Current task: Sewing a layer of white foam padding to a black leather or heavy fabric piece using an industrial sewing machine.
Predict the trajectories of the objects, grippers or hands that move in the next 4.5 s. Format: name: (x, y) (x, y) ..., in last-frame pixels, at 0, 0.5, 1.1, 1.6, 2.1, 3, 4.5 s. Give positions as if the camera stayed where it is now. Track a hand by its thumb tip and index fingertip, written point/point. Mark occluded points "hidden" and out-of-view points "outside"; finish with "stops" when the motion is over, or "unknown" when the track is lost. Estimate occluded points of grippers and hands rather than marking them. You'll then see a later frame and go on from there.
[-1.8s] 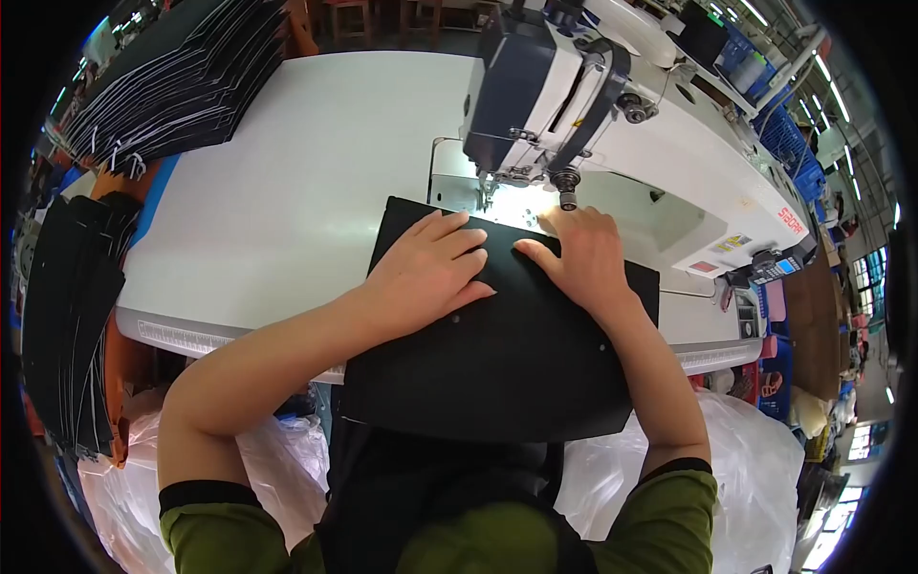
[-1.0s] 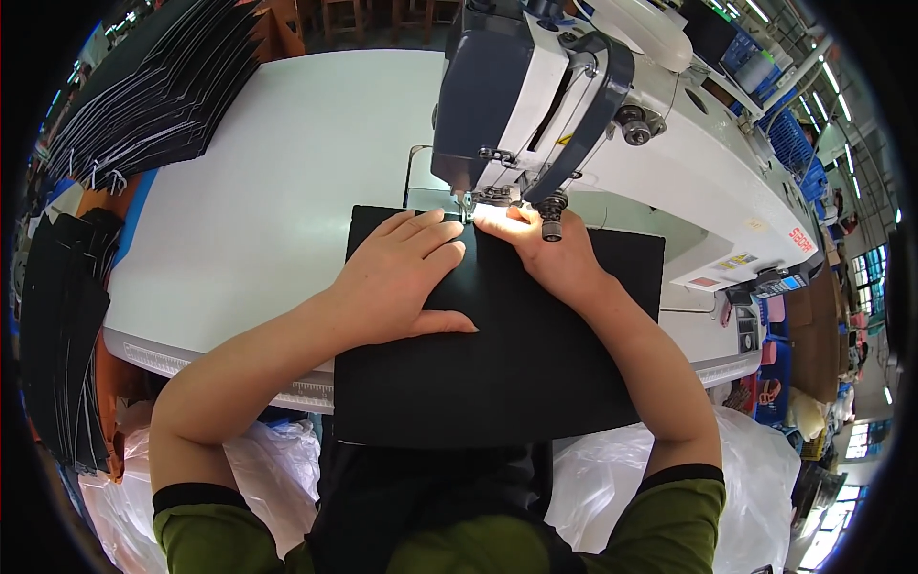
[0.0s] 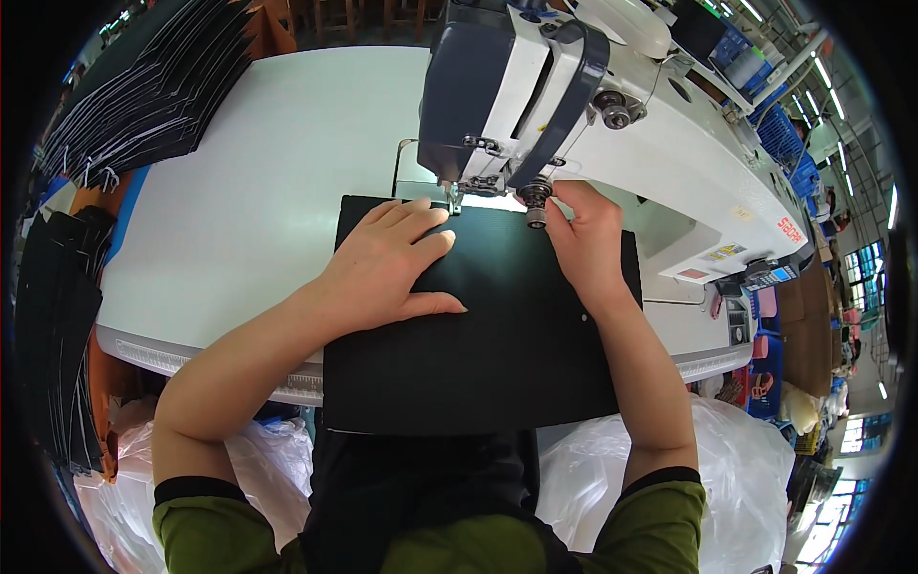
black leather panel with two holes: (480, 316) (479, 321) (488, 304) (484, 306) (484, 308) (491, 272) (470, 200)
left hand: (460, 300)/(445, 241) (455, 298)/(445, 245) (436, 407)/(450, 370) (427, 399)/(446, 366) (429, 393)/(442, 374) (396, 371)/(427, 355) (398, 233)/(431, 221)
right hand: (530, 202)/(537, 193) (494, 306)/(502, 283) (448, 472)/(447, 459) (469, 400)/(462, 383) (495, 423)/(493, 408) (485, 371)/(454, 347) (496, 256)/(479, 240)

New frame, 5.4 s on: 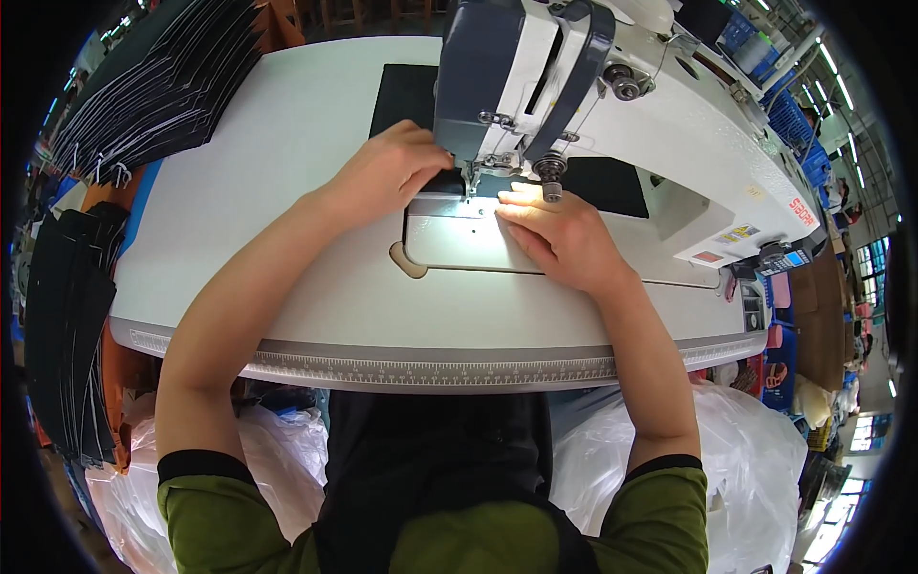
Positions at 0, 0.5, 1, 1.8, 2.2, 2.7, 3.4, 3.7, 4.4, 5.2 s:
black leather panel with two holes: (495, 158) (464, 184) (408, 301) (418, 298) (415, 297) (417, 291) (417, 296) (415, 295) (401, 260) (398, 259)
left hand: (433, 174)/(446, 168) (415, 179)/(419, 172) (323, 355)/(312, 345) (460, 278)/(457, 213) (463, 273)/(455, 214) (461, 268)/(457, 207) (460, 274)/(454, 214) (457, 267)/(454, 207) (352, 296)/(382, 255) (387, 357)/(400, 335)
right hand: (514, 226)/(507, 208) (570, 189)/(567, 167) (515, 222)/(521, 207) (524, 213)/(495, 195) (523, 216)/(507, 203) (540, 193)/(542, 183) (525, 198)/(533, 193) (502, 235)/(510, 227) (584, 454)/(612, 430) (627, 492)/(648, 471)

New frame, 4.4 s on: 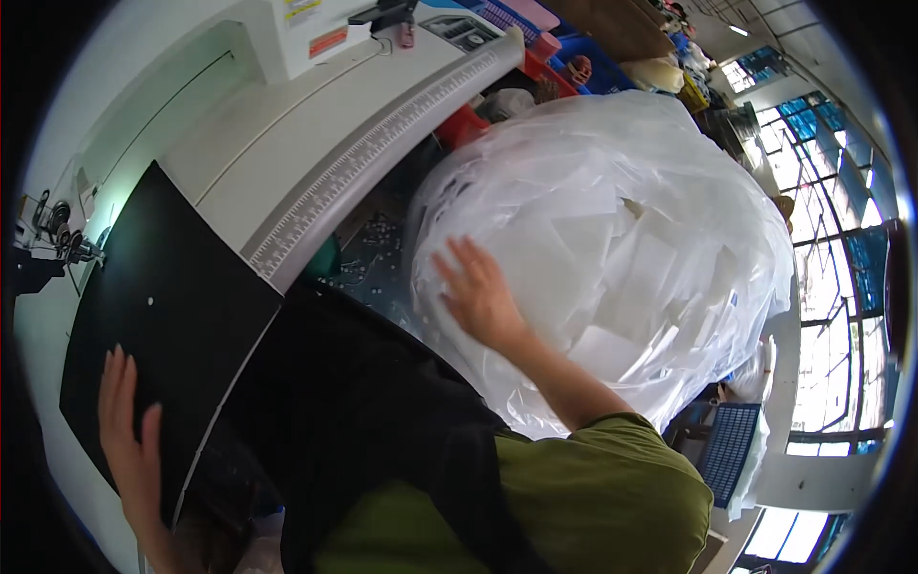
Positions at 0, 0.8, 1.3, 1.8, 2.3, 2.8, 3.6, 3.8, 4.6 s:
black leather panel with two holes: (161, 337) (138, 349) (141, 357) (138, 372) (133, 364) (127, 379) (151, 318) (148, 314) (139, 356)
plain white foam sheet: (552, 265) (558, 256) (281, 467) (219, 493) (172, 497) hidden hidden hidden hidden
left hand: (145, 407)/(125, 362) (180, 423)/(171, 399) (190, 407)/(186, 396) (198, 412)/(190, 397) (186, 432)/(170, 421) (185, 435)/(166, 424) outside outside outside
right hand: (445, 297)/(437, 255) (540, 278)/(537, 245) (363, 391)/(327, 393) (262, 392)/(231, 375) (249, 437)/(211, 436) (173, 365)/(152, 354) (257, 309)/(249, 289) (254, 303)/(248, 281) (258, 356)/(239, 355)

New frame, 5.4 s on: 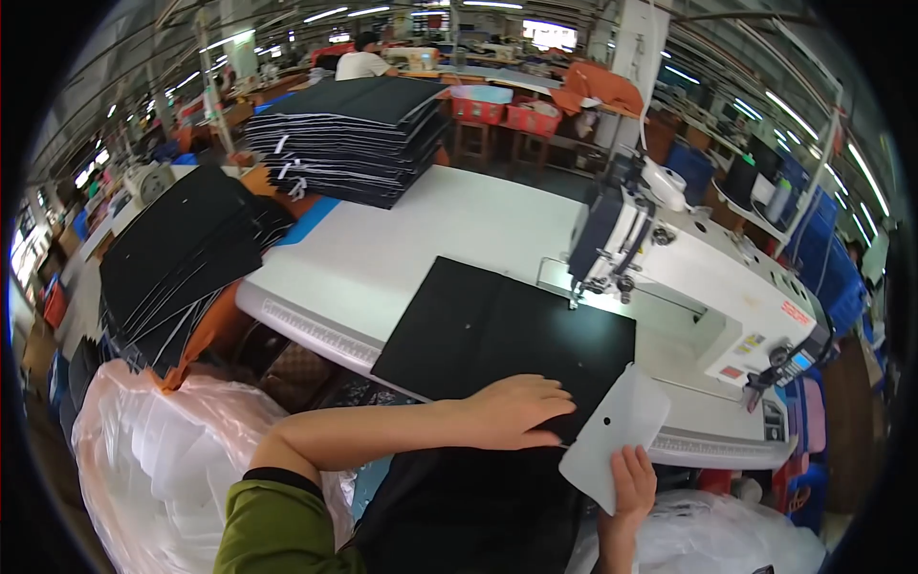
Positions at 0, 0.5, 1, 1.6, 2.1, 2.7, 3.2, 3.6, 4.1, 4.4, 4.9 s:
black leather panel with two holes: (509, 347) (522, 344) (520, 352) (521, 354) (524, 354) (523, 352) (526, 353) (527, 354) (523, 359) stops
white foam sheet with a hole: (614, 435) (537, 496) (566, 489) (580, 464) (577, 450) hidden hidden hidden hidden hidden hidden
left hand: (549, 433)/(569, 405) (539, 411)/(541, 398) (533, 416)/(548, 411) (538, 419)/(537, 418) (538, 421)/(542, 420) (535, 421)/(544, 421) (538, 418)/(549, 419) (540, 419)/(549, 415) (543, 334)/(552, 326) (551, 342)/(559, 327) (552, 355)/(559, 330)
right hand: (600, 475)/(610, 459) (546, 547)/(543, 537) (561, 533)/(564, 517) (567, 504)/(569, 487) (563, 493)/(563, 477) (574, 438)/(574, 445) (579, 423)/(582, 432) (546, 447)/(552, 431) (555, 378)/(565, 362) (564, 379)/(579, 358) (565, 415)/(569, 390)

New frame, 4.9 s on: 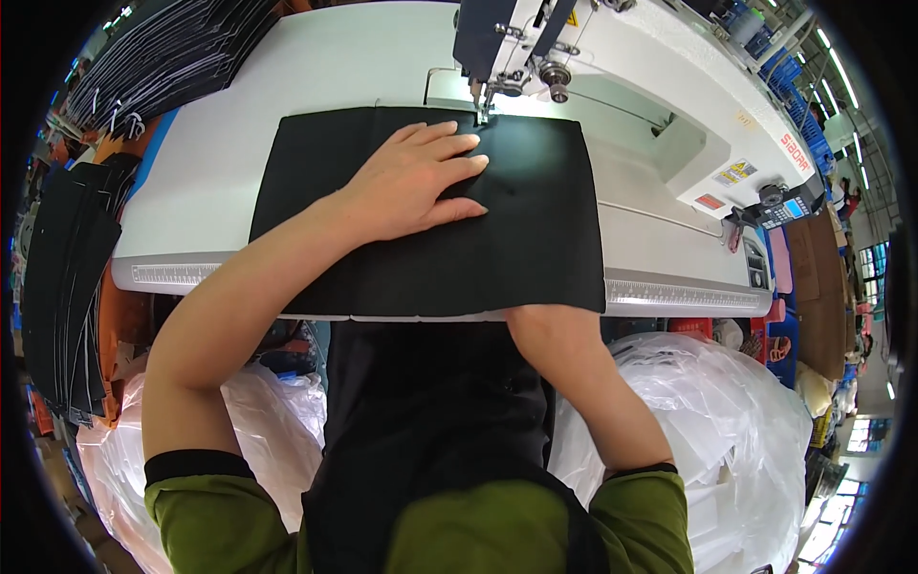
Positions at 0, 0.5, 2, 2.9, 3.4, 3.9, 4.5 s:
black leather panel with two holes: (433, 212) (430, 209) (431, 201) (426, 193) (426, 174) (431, 150) (431, 118)
left hand: (470, 193)/(472, 158) (460, 304)/(480, 265) (475, 177)/(473, 151) (447, 281)/(463, 256) (444, 274)/(465, 245) (445, 238)/(463, 212) (452, 190)/(462, 172)
right hand: (504, 272)/(503, 238) (518, 346)/(518, 319) (501, 270)/(483, 245) (504, 299)/(487, 275) (505, 287)/(489, 265) (502, 253)/(486, 228) (500, 212)/(484, 188)

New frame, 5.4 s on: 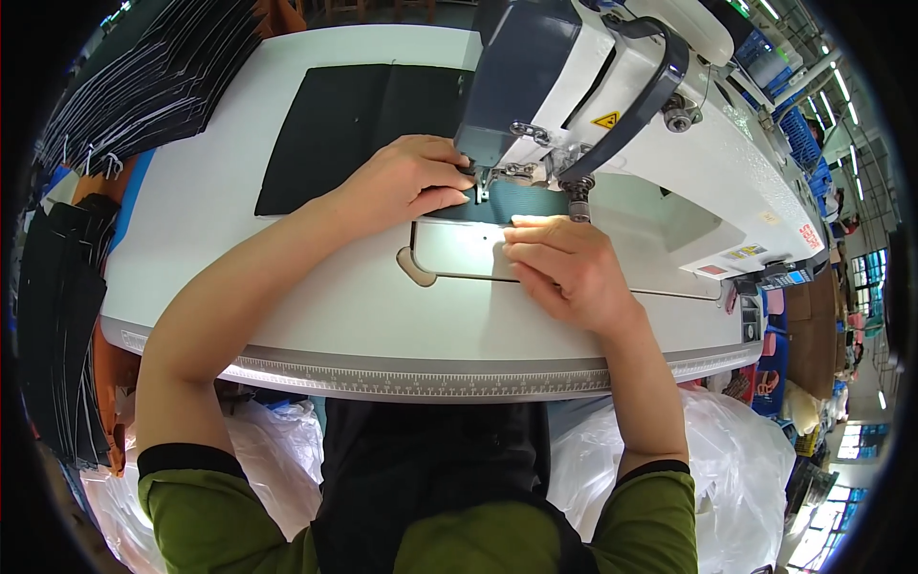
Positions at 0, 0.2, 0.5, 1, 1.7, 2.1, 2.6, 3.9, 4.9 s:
black leather panel with two holes: (409, 143) (414, 132) (413, 127) (412, 131) (340, 329) (343, 326) (358, 310) (366, 308) (372, 247)
left hand: (454, 198)/(462, 186) (455, 189)/(460, 177) (455, 173)/(458, 165) (457, 172)/(460, 163) (375, 295)/(364, 288) (442, 262)/(443, 243) (464, 237)/(456, 221) (459, 296)/(468, 273) (466, 307)/(470, 282)
right hand: (517, 263)/(517, 257) (524, 257)/(525, 253) (532, 244)/(534, 240) (527, 228)/(526, 213) (433, 405)/(407, 356) (412, 403)/(395, 381) (436, 384)/(426, 357) (469, 378)/(459, 355) (486, 382)/(468, 358)

